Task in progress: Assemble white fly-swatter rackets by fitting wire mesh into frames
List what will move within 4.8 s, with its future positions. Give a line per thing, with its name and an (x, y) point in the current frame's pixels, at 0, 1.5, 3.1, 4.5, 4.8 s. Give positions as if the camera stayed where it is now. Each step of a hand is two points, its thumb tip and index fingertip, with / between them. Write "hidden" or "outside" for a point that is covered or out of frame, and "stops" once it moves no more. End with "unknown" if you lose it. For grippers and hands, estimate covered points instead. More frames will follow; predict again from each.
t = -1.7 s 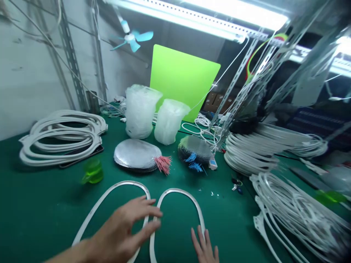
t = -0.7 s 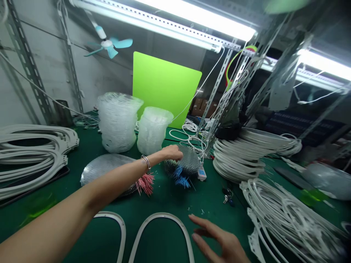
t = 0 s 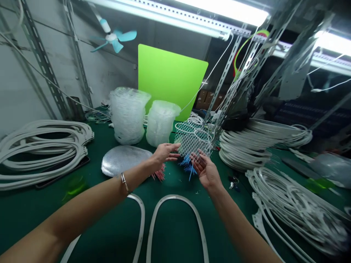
wire mesh with blue lead: (193, 142) (177, 243) (177, 247) (178, 243) (178, 243)
clear plastic ribbed spacer: hidden hidden hidden (173, 90) (180, 177)
left hand: (179, 145)/(176, 147) (174, 249)/(175, 219) outside unknown
right hand: (200, 154)/(199, 150) outside/(182, 262) outside/(169, 242) (172, 99)/(172, 99) (191, 204)/(186, 209)

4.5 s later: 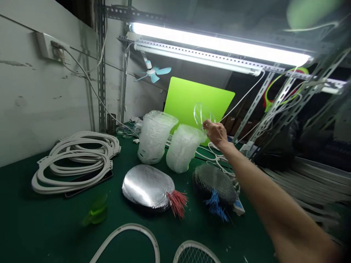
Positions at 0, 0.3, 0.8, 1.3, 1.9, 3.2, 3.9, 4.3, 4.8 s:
clear plastic ribbed spacer: (204, 118) (218, 228) outside outside outside outside outside outside outside
right hand: (202, 127)/(202, 127) outside outside outside outside outside outside outside outside

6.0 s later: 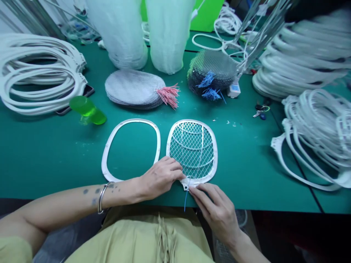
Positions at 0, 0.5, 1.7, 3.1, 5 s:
white racket frame: (192, 151) (192, 151) (192, 151) (192, 151) (198, 162)
wire mesh with blue lead: (192, 150) (192, 150) (192, 150) (192, 150) (198, 161)
clear plastic ribbed spacer: (192, 150) (191, 150) (191, 150) (191, 149) (198, 161)
left hand: (179, 174)/(183, 178) (180, 175)/(186, 178) (178, 179)/(185, 181) (182, 180)/(183, 179) (189, 180)/(187, 141)
right hand: (197, 194)/(190, 187) (197, 193)/(190, 189) (194, 188)/(193, 189) (192, 178)/(201, 180) (208, 180)/(214, 161)

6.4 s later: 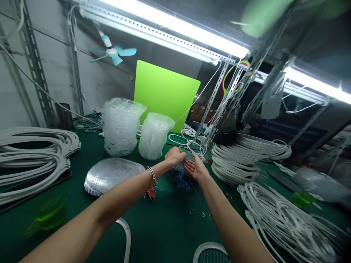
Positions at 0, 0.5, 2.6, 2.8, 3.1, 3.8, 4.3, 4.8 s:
white racket frame: (99, 250) (99, 250) (99, 250) (99, 250) outside outside outside outside
wire mesh with blue lead: (184, 159) (185, 161) (185, 147) (187, 155) (219, 222) outside outside outside
left hand: (185, 156)/(181, 157) (184, 166)/(181, 167) (178, 154)/(178, 153) unknown
right hand: (189, 156)/(187, 159) (192, 172)/(193, 177) (207, 159)/(199, 166) (197, 172)/(198, 167) outside/(232, 246) outside outside outside

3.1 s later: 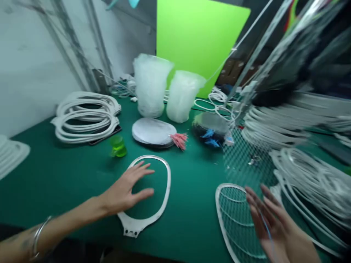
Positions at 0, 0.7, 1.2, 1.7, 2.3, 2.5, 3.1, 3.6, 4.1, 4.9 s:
white racket frame: (144, 191) (169, 196) (168, 188) stops
wire mesh with blue lead: (248, 167) (191, 188) (171, 191) (173, 190) (174, 189) (172, 186) (171, 185) (174, 185) (173, 186) (170, 185)
left hand: (154, 190)/(158, 171) (166, 236)/(163, 193) (142, 191)/(143, 183) (140, 187)/(143, 185) (144, 186)/(146, 186) (146, 185)/(149, 185) (153, 184)/(155, 184) (171, 198)/(171, 175) (166, 195)/(170, 177) (156, 243)/(170, 239)
right hand: (259, 192)/(257, 184) (200, 216)/(203, 201) (170, 208)/(178, 200) (171, 205)/(180, 200) (172, 201)/(179, 199) (171, 201)/(177, 200) (173, 200)/(178, 200) (172, 204)/(176, 202) (182, 222)/(177, 222) (166, 211)/(162, 186)

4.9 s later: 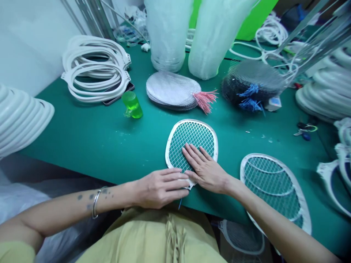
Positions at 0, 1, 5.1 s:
left hand: (178, 196)/(192, 195) (185, 203)/(181, 206) (195, 116)/(195, 119)

